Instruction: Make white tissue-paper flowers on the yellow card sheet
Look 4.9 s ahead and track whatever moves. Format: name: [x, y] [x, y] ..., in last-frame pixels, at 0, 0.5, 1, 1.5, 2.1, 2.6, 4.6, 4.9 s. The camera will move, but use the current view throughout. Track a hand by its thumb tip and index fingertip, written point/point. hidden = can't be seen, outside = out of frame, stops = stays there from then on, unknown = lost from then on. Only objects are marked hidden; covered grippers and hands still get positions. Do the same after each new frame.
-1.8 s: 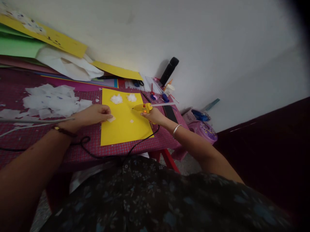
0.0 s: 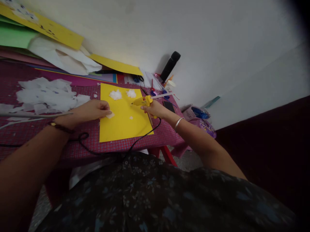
yellow hot glue gun: [144, 101] [145, 102] [145, 103] [145, 103] [145, 102] [145, 102] hidden [140, 84]
small white tissue square: [110, 115] [110, 115] [110, 115] [109, 115] [109, 115] [109, 115] [105, 115] [83, 101]
left hand: [112, 113]/[107, 114] [112, 113]/[107, 114] [112, 113]/[106, 114] [112, 114]/[106, 114] [111, 114]/[108, 114] [111, 114]/[108, 114] [111, 111]/[108, 113] [86, 97]/[82, 103]

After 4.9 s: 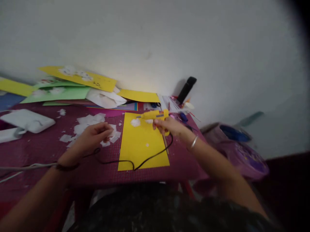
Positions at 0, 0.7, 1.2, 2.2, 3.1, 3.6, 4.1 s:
yellow hot glue gun: [156, 116] [25, 158] outside hidden hidden hidden hidden
wooden-handled craft tool: hidden hidden hidden [166, 135] [166, 135] [168, 136] [173, 120]
small white tissue square: [111, 133] outside [4, 145] [136, 135] [131, 119] [138, 123] [147, 126]
left hand: [114, 130]/[110, 134] outside outside [134, 134]/[134, 128] [132, 118]/[128, 118] [148, 124]/[143, 125] [150, 124]/[146, 125]
right hand: [152, 120]/[155, 128] [35, 159]/[38, 152] outside [135, 134]/[139, 136] [166, 144]/[165, 143] [172, 144]/[167, 137] [169, 128]/[169, 126]

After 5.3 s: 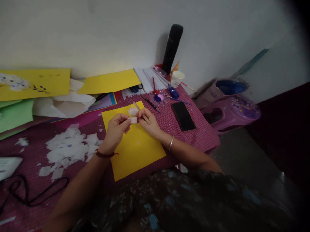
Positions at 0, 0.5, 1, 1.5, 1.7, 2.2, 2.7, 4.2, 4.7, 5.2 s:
wooden-handled craft tool: [141, 113] [137, 113] [141, 114] [146, 109] [145, 110] [145, 111] [145, 113] hidden hidden [181, 102]
small white tissue square: hidden hidden hidden hidden hidden hidden hidden hidden [95, 140] [83, 133]
left hand: [132, 120]/[127, 120] [134, 121]/[132, 118] [133, 122]/[133, 123] [130, 123]/[130, 126] [130, 124]/[130, 127] [130, 126]/[132, 129] [131, 126]/[133, 128] [82, 134]/[83, 133] [92, 143]/[92, 140] [84, 134]/[81, 136]
right hand: [137, 121]/[140, 118] [133, 124]/[139, 121] [136, 121]/[137, 120] [144, 107]/[139, 110] [144, 106]/[140, 112] [143, 108]/[142, 113] [141, 110]/[141, 115] unknown

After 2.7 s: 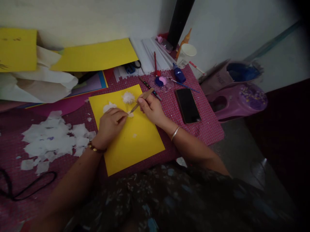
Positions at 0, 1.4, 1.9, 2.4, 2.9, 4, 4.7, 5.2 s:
wooden-handled craft tool: [142, 101] hidden hidden [197, 85] [149, 100] [148, 99] [146, 100] [144, 101]
small white tissue square: hidden hidden [83, 130] [63, 124] [111, 111] [115, 112] stops
left hand: [125, 115]/[128, 118] [64, 124]/[66, 123] [80, 134]/[80, 130] [66, 125]/[62, 127] [112, 111]/[110, 112] stops

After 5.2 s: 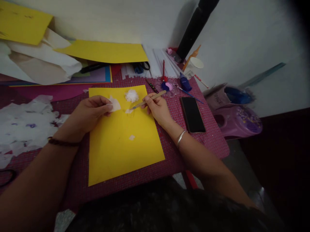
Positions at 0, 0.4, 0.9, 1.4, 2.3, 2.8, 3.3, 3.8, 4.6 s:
wooden-handled craft tool: [148, 101] [150, 100] [148, 101] [149, 99] [159, 96] [151, 100] [148, 101] stops
small white tissue square: [115, 106] [115, 106] [115, 106] [115, 111] [133, 114] [132, 113] stops
left hand: [113, 107]/[109, 106] [113, 108]/[109, 106] [113, 108]/[108, 106] [115, 109]/[111, 107] [134, 109]/[131, 110] [129, 107]/[129, 110] [123, 105]/[122, 107] [128, 117]/[125, 117] [129, 117]/[127, 118]
right hand: [141, 93]/[144, 101] [145, 91]/[147, 100] [140, 94]/[144, 101] [143, 92]/[144, 100] [154, 87]/[151, 96] [143, 94]/[143, 101] [139, 96]/[142, 101] stops

